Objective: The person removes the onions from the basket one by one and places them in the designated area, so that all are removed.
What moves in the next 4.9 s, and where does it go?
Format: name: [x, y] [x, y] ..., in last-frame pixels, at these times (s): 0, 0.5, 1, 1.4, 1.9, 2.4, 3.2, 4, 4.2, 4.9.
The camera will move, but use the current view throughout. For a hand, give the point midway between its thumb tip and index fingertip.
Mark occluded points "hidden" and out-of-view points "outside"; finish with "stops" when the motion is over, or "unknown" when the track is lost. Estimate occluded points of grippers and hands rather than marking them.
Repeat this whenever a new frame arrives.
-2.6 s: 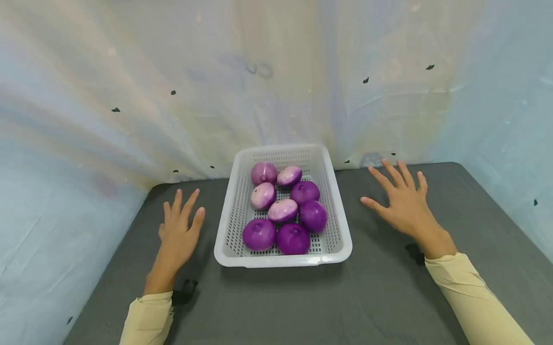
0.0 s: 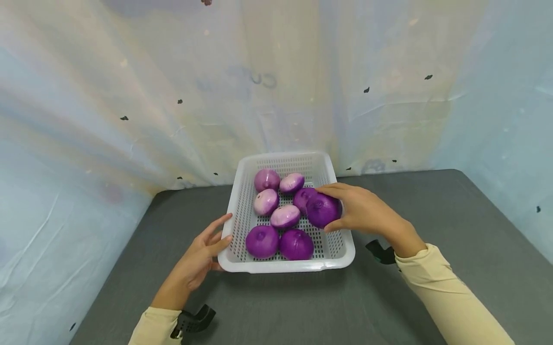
dark purple onion: [323, 210] [327, 204] [339, 190] [356, 182] [362, 179] [360, 179] [363, 185] stops
right hand: [317, 212] [323, 204] [337, 189] [353, 181] [359, 178] [357, 178] [360, 183] [362, 184] [361, 184] [363, 179]

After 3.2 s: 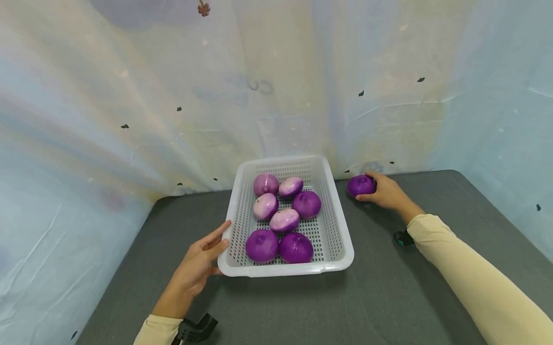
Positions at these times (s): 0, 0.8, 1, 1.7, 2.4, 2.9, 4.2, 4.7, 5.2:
right hand: [359, 185] [360, 186] [360, 186] [361, 181] [320, 190] [300, 200] [299, 209] [298, 210] [295, 200]

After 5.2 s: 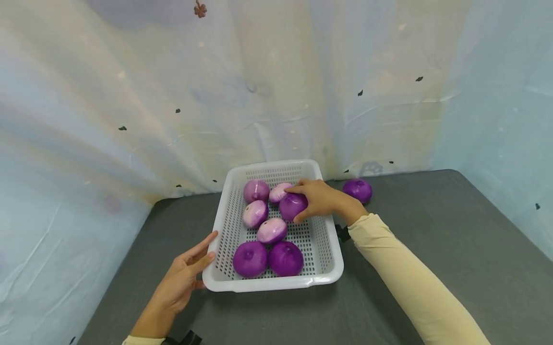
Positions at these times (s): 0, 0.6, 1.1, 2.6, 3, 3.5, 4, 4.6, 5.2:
purple onion: [294, 206] [304, 201] [324, 196] [376, 178] [384, 177] [389, 185] stops
right hand: [286, 206] [297, 202] [317, 195] [370, 176] [380, 175] [385, 183] [383, 184] [383, 182] [341, 203]

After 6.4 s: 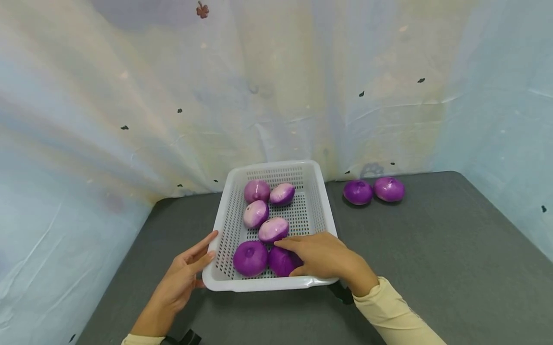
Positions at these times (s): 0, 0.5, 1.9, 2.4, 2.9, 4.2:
large dark purple onion: [285, 260] [288, 263] [287, 245] [310, 233] [331, 216] [386, 193]
right hand: [279, 261] [284, 265] [281, 244] [303, 232] [327, 216] [383, 192]

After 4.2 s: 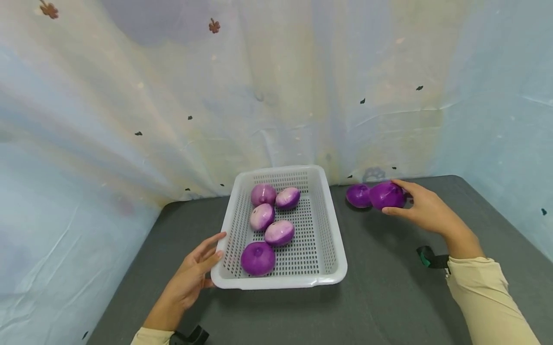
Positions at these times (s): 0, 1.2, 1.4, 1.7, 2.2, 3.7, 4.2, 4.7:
large dark purple onion: [387, 196] [414, 177] [419, 179] [420, 187] [419, 191] stops
right hand: [385, 196] [415, 175] [421, 177] [422, 185] [421, 187] [316, 197] [293, 226] [280, 234]

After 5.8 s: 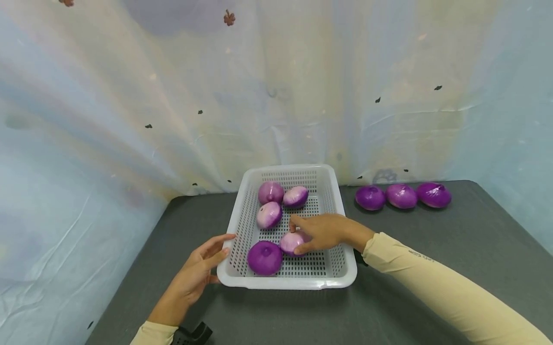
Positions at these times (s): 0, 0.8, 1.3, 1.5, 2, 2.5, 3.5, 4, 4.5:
purple and white onion: [295, 243] [300, 247] [297, 245] [294, 239] [294, 235] [294, 233] stops
right hand: [291, 245] [293, 251] [290, 248] [287, 241] [285, 235] [282, 237] [286, 230] [290, 232] [291, 236]

